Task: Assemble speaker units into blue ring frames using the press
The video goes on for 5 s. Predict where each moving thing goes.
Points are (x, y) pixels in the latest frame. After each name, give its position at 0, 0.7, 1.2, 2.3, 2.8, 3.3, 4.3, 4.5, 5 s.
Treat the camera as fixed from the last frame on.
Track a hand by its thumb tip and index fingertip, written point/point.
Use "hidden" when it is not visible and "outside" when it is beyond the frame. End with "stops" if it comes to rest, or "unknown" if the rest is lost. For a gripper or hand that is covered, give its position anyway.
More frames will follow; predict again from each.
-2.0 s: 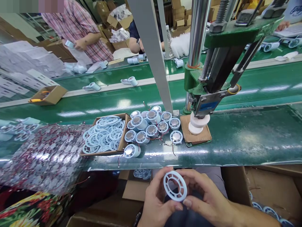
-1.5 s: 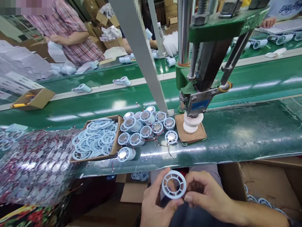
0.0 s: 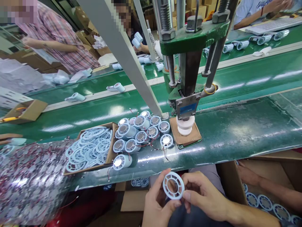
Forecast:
light blue spoked plastic ring: (173, 186) (180, 193) (179, 192) (177, 198) (175, 197) (173, 197) hidden hidden hidden
left hand: (180, 199)/(171, 171) (184, 209)/(175, 178) (183, 208)/(175, 176) unknown
right hand: (180, 195)/(182, 198) (182, 182)/(189, 195) (186, 176)/(185, 194) (190, 194)/(177, 190) (187, 205)/(175, 192) (183, 202)/(172, 190) unknown

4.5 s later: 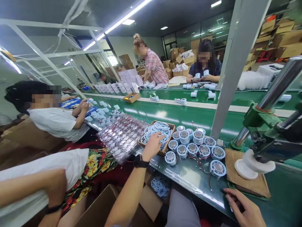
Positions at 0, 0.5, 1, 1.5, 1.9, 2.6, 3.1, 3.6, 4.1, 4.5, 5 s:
light blue spoked plastic ring: hidden (198, 177) (225, 208) (221, 206) (222, 211) (221, 211) (227, 223) (225, 215) (222, 214) (220, 215) (219, 218)
left hand: (161, 136)/(160, 134) (194, 172)/(193, 177) outside/(213, 188) (231, 225)/(209, 190) outside/(209, 190) outside/(213, 194) outside/(214, 205) outside/(215, 199) outside/(211, 196) outside/(212, 196) outside/(209, 199)
right hand: (227, 196)/(223, 192) (229, 203)/(222, 190) (232, 198)/(221, 186) (235, 213)/(225, 195) (234, 216)/(223, 198) (245, 218)/(234, 192) (239, 206)/(232, 214) (242, 204)/(225, 204) (234, 211)/(222, 201) (229, 206)/(218, 200) (231, 211)/(221, 200)

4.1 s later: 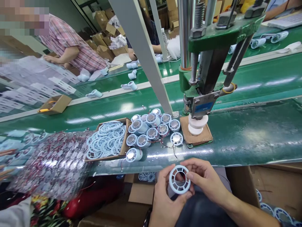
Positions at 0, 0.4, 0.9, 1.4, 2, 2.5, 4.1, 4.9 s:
light blue spoked plastic ring: (180, 179) (180, 180) (180, 182) (173, 169) (165, 166) (183, 158) hidden hidden
blue cylindrical speaker unit with wires: (176, 139) (176, 139) (176, 139) (176, 139) (185, 156) (183, 161) (198, 127) (198, 132)
metal press lever with red knob: (250, 33) (250, 33) (250, 33) (250, 33) (250, 33) (250, 33) hidden outside
left hand: (188, 189)/(173, 167) (188, 192)/(174, 166) (184, 192)/(173, 170) (175, 174)/(169, 159) (166, 170)/(161, 157) (182, 165)/(180, 150) (203, 134)/(196, 116) (137, 163)/(135, 151)
right hand: (184, 174)/(178, 168) (181, 172)/(176, 168) (183, 175)/(176, 169) (181, 154)/(175, 146) (185, 161)/(181, 153) (186, 162)/(183, 149) unknown

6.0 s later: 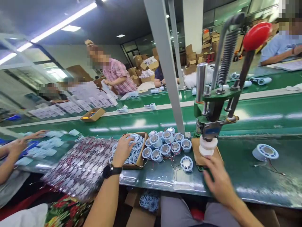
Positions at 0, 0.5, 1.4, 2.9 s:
blue cylindrical speaker unit with wires: (186, 164) (198, 179) (193, 180) (194, 190)
light blue spoked plastic ring: hidden (167, 176) (193, 178) (194, 188)
left hand: (138, 138)/(136, 138) (165, 182)/(169, 173) (192, 187)/(185, 165) (202, 206)/(185, 172)
right hand: (208, 166)/(201, 157) (197, 183)/(193, 180) (198, 186)/(195, 165) (194, 200)/(208, 168)

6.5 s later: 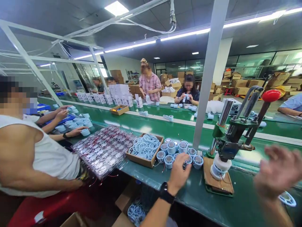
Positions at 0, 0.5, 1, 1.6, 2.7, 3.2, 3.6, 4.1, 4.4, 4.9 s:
blue cylindrical speaker unit with wires: (218, 171) (234, 172) (256, 180) stops
light blue spoked plastic ring: hidden (235, 170) (258, 178) stops
blue cylindrical speaker unit with wires: hidden (173, 146) (198, 181) (204, 192) (200, 187) stops
light blue spoked plastic ring: hidden hidden hidden (150, 144) (200, 193) (200, 195) (203, 196) (195, 206) (142, 209) hidden
left hand: (191, 162)/(190, 155) (170, 148)/(176, 141) (203, 191)/(198, 174) (157, 143)/(155, 144) (201, 209)/(193, 183) (204, 188)/(201, 192) (198, 182)/(198, 201) (196, 198)/(190, 214) (147, 199)/(144, 202) (143, 150)/(141, 148)
right hand: (254, 151)/(281, 137) (228, 171)/(238, 165) unknown

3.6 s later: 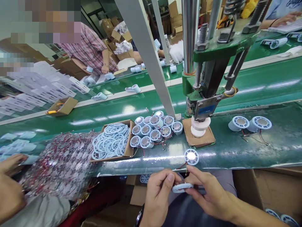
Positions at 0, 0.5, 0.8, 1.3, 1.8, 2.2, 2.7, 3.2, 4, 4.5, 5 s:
light blue spoked plastic ring: (182, 187) (179, 188) (143, 187) hidden hidden hidden hidden hidden hidden hidden hidden
light blue spoked plastic ring: hidden hidden hidden hidden hidden (97, 139) (180, 179) (182, 181) (181, 188) (160, 201) (143, 200)
left hand: (174, 172)/(180, 188) (178, 178)/(177, 192) (144, 179)/(143, 181) (109, 149)/(106, 147) (117, 142)/(114, 139) (105, 133)/(102, 135) (181, 189)/(173, 165) (185, 201)/(177, 165) (177, 182)/(181, 175) (156, 190)/(159, 187) (133, 191)/(147, 182)
right hand: (191, 188)/(186, 166) (187, 185)/(179, 164) (190, 179)/(181, 170) (177, 161)/(174, 152) (198, 162)/(191, 156) (198, 161)/(191, 158) (185, 182)/(177, 167) (189, 187)/(179, 166) (182, 186)/(181, 174) unknown

